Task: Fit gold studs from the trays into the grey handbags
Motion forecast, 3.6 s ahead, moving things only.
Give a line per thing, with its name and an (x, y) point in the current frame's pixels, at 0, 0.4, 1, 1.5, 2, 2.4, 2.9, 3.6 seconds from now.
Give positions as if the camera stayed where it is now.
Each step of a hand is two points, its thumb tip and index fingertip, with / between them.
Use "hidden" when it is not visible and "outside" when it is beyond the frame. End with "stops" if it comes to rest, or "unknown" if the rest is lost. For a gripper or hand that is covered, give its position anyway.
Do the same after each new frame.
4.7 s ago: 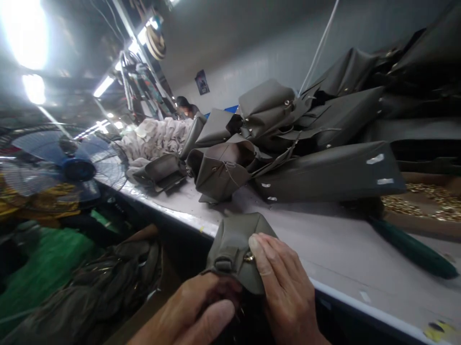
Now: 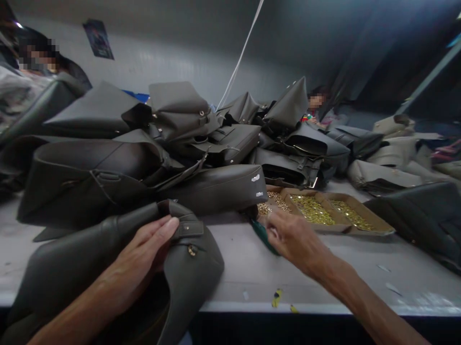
grey handbag: hidden (102, 318) (105, 303) (96, 302) (95, 303) (89, 317) (105, 311) (103, 296)
right hand: (271, 226)/(268, 228) (254, 250)/(250, 256) (249, 249)/(246, 258) (190, 228)/(188, 237) (175, 230)/(181, 243) (174, 229)/(175, 239) (170, 221)/(175, 217) (171, 221)/(173, 226)

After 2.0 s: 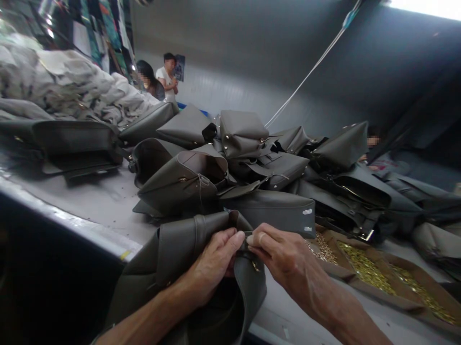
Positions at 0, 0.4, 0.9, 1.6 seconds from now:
grey handbag: (191, 280) (190, 290) (196, 290) (198, 276)
right hand: (252, 242)/(255, 256) (250, 241)/(253, 250) (246, 233)/(249, 231) (246, 233)/(248, 238)

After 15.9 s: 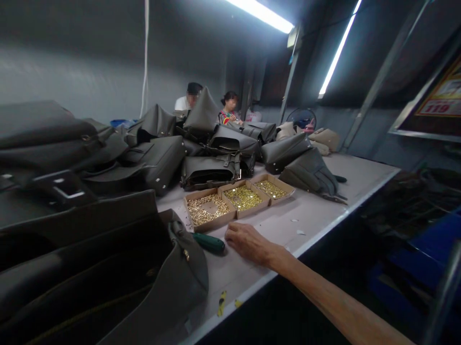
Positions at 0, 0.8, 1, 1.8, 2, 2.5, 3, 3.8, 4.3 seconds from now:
grey handbag: hidden outside outside outside outside outside outside outside (88, 325)
grey zippered inner pouch: hidden (21, 337) outside hidden hidden hidden hidden hidden hidden
small gold stud: hidden hidden (191, 261) hidden outside outside hidden hidden hidden
right hand: (228, 240)/(230, 245) (230, 236)/(228, 236) (182, 267)/(183, 251) unknown

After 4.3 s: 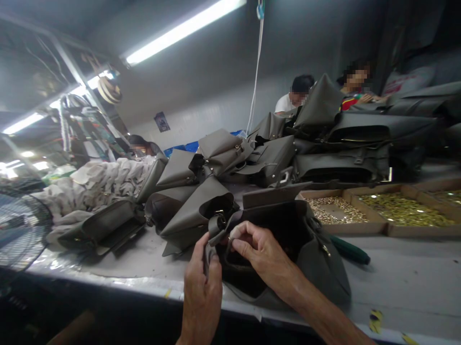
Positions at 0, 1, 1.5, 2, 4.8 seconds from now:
grey handbag: (281, 257) (282, 253) (282, 255) (277, 251) (307, 286)
left hand: (212, 252)/(210, 233) (222, 241)/(216, 238) (217, 237)/(222, 242) (218, 237)/(223, 240) (228, 211)/(229, 201)
right hand: (232, 240)/(233, 243) (238, 227)/(239, 232) (232, 246)/(230, 250) (228, 245)/(229, 249) unknown

